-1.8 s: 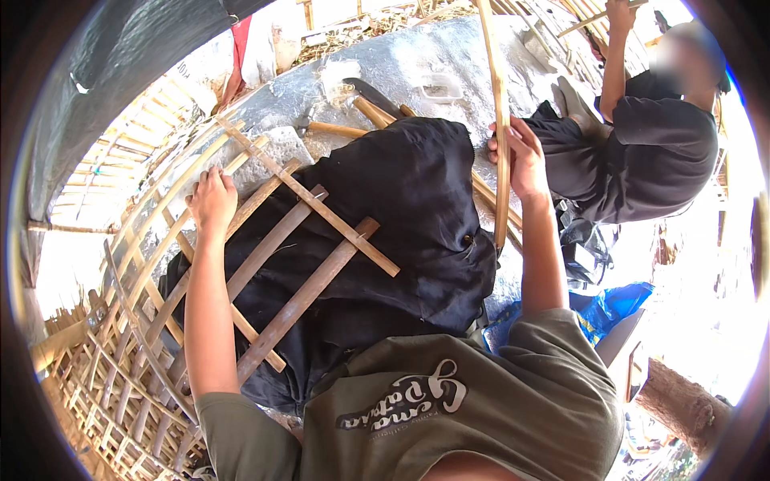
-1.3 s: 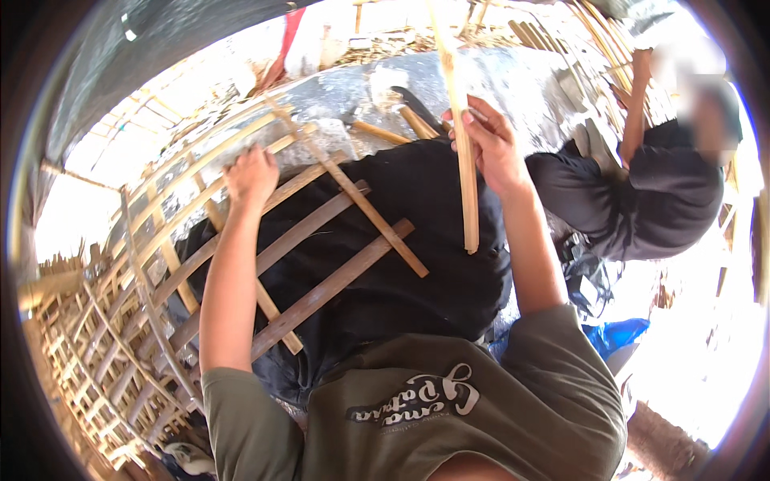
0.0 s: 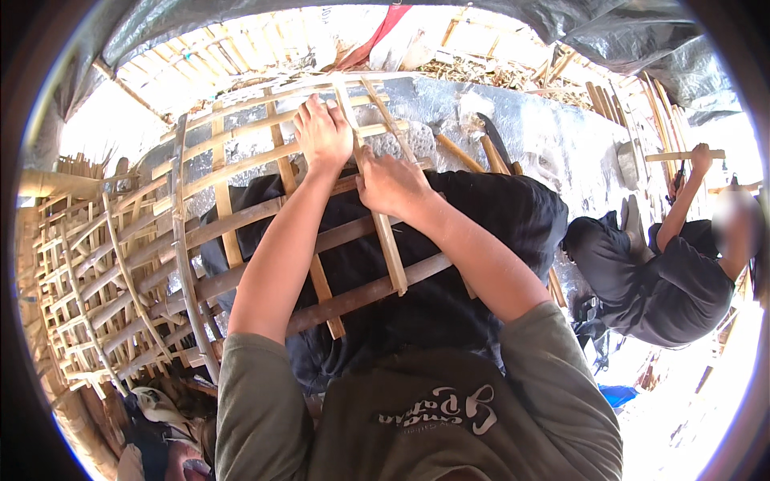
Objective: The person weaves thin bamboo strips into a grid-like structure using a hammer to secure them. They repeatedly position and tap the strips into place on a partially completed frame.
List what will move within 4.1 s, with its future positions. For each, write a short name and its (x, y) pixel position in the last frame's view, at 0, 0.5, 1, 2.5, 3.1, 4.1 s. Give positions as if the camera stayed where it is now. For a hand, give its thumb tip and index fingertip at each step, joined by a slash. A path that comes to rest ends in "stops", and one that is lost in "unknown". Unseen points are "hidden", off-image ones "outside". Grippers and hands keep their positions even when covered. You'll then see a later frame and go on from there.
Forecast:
short straight bamboo strip: (369, 186) (395, 173) (579, 200) hidden hidden hidden
long bent bamboo strip: hidden hidden hidden (527, 160) (595, 94) outside
left hand: (332, 105)/(315, 97) (332, 105)/(312, 96) (327, 104)/(308, 93) (332, 106)/(310, 95) (343, 112)/(325, 99) (486, 165)/(491, 130)
right hand: (372, 182)/(376, 151) (395, 170)/(395, 139) (577, 231)/(583, 218) (561, 258)/(564, 260) (604, 255)/(606, 259) (598, 239)/(609, 238)

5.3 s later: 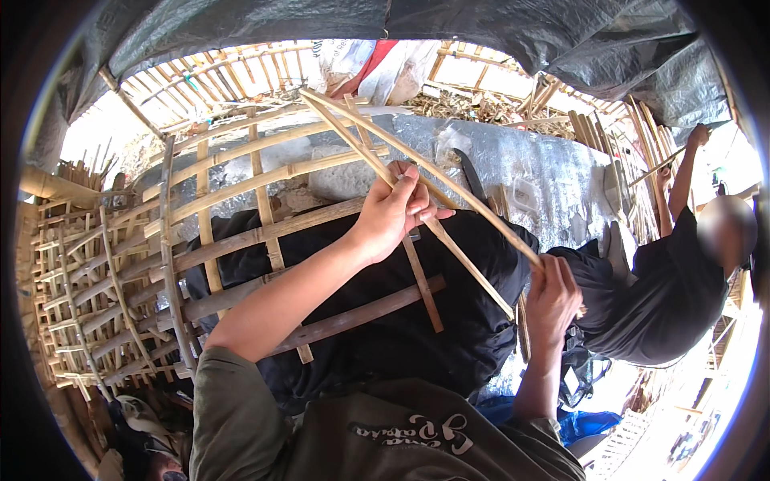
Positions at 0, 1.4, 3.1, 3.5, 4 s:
long bent bamboo strip: (308, 96) (323, 91) (340, 70) (387, 116) (372, 113)
left hand: (412, 165)/(419, 184) (420, 173)/(429, 179) (405, 156)/(433, 173) (400, 169)/(418, 199) (401, 170)/(418, 195)
right hand: (537, 261)/(543, 261) (495, 221)/(506, 226) (367, 88)/(385, 94) (410, 133)/(429, 125) (394, 136)/(414, 137)

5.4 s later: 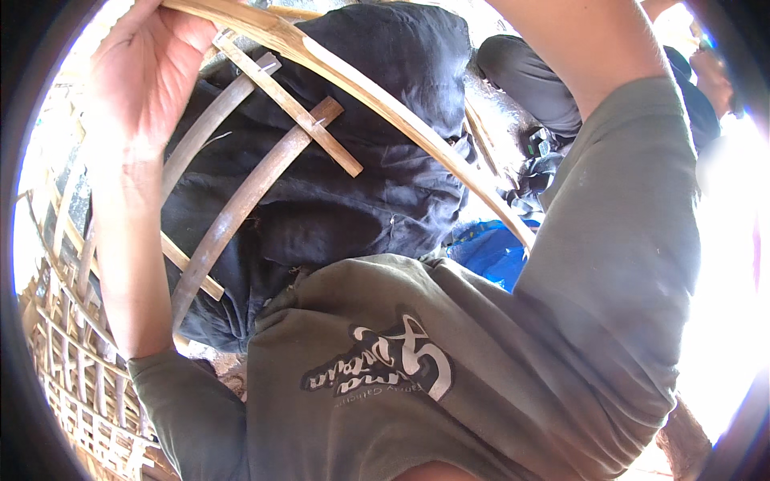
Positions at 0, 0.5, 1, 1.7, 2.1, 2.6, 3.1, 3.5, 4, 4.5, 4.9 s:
long bent bamboo strip: (229, 12) (259, 53) (216, 37) (125, 17) (141, 15) (150, 18) (152, 16) (152, 18) (161, 14) (163, 4) outside

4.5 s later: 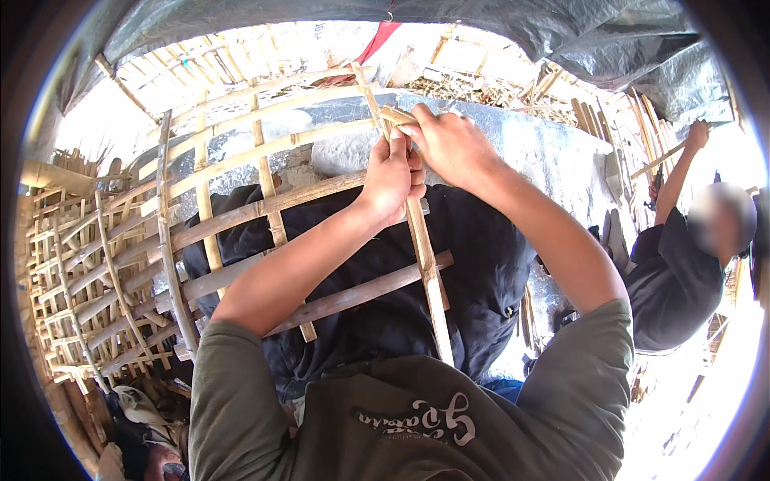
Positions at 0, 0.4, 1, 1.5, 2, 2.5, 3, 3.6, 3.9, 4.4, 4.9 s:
long bent bamboo strip: (389, 115) (397, 117) (392, 117) (385, 116) (388, 120) (398, 119) (392, 123) (394, 109) (398, 102) (396, 116) (404, 109)
left hand: (399, 127)/(411, 146) (404, 128)/(415, 151) (400, 129)/(411, 150) (396, 129)/(405, 151) (400, 133)/(410, 152) (407, 132)/(417, 154) (400, 134)/(409, 156) (407, 128)/(416, 148) (407, 122)/(422, 143) (390, 120)/(409, 149) (390, 111)/(417, 149)
right hand: (411, 130)/(424, 124) (420, 122)/(428, 100) (407, 129)/(419, 124) (410, 127)/(422, 120) (416, 130)/(430, 118) (428, 124)/(437, 105) (423, 130)/(438, 118) (422, 127)/(438, 116) (425, 126)/(440, 120) (417, 131)/(434, 128) (418, 120)/(430, 144)

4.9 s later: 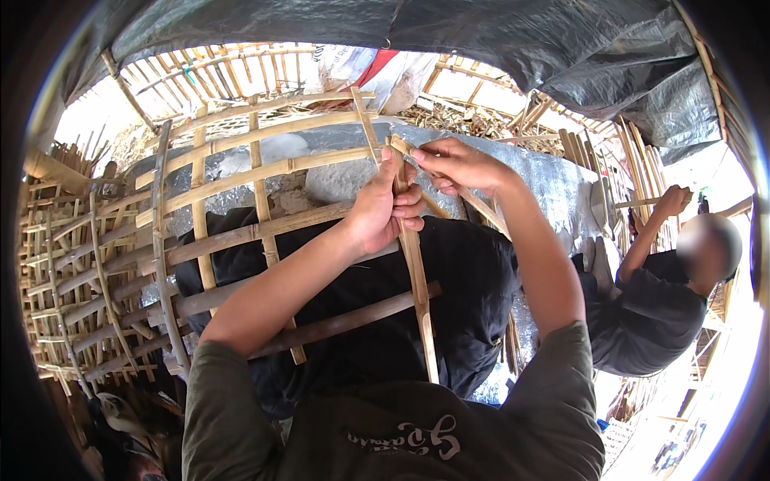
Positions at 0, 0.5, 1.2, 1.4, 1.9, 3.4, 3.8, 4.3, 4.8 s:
long bent bamboo strip: (396, 143) (390, 141) (382, 144) (379, 145) (378, 140) (374, 163) (378, 164) (379, 167) (381, 171)
left hand: (383, 146)/(406, 183) (378, 146)/(406, 183) (375, 150)/(399, 182) (372, 149)/(397, 182) (371, 147)/(398, 178) (374, 173)/(393, 194) (387, 176)/(394, 193) (391, 181)/(395, 196) (394, 185)/(400, 198)
right hand: (409, 154)/(419, 177) (407, 149)/(419, 169) (400, 147)/(419, 164) (393, 142)/(402, 166) (386, 124)/(397, 160) (382, 164)/(384, 183) (389, 160)/(390, 181) (389, 158)/(391, 186) (390, 175)/(402, 191)

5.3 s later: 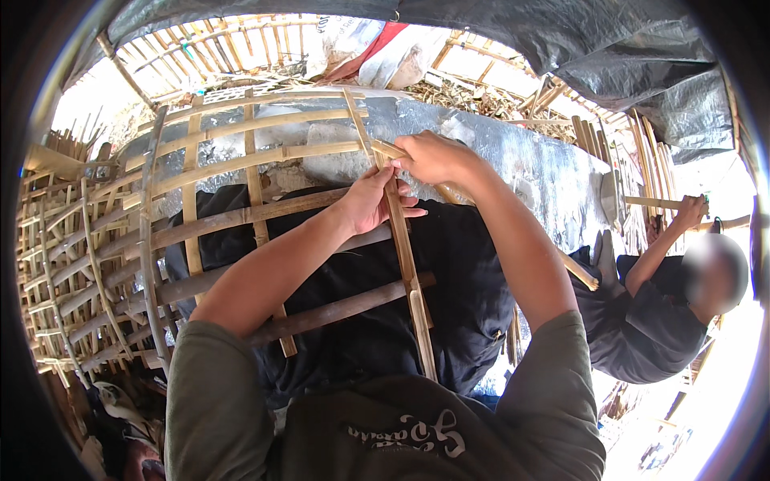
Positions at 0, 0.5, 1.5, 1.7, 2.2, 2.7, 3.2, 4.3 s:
long bent bamboo strip: (379, 147) (372, 137) (369, 135) (375, 138) (375, 139) (381, 142) (384, 141) (396, 151)
left hand: (393, 163)/(402, 172) (376, 149)/(392, 158) (379, 147)/(389, 161) (381, 148)/(390, 163) (387, 152)/(396, 167) (392, 154)/(400, 169) (393, 153)/(401, 170) (403, 158)/(409, 179)
right hand: (398, 162)/(408, 157) (392, 146)/(390, 138) (403, 143)/(397, 134) (407, 139)/(402, 127) (411, 150)/(406, 139) (412, 144)/(409, 128) (407, 143)/(409, 130) (429, 141)/(400, 130)

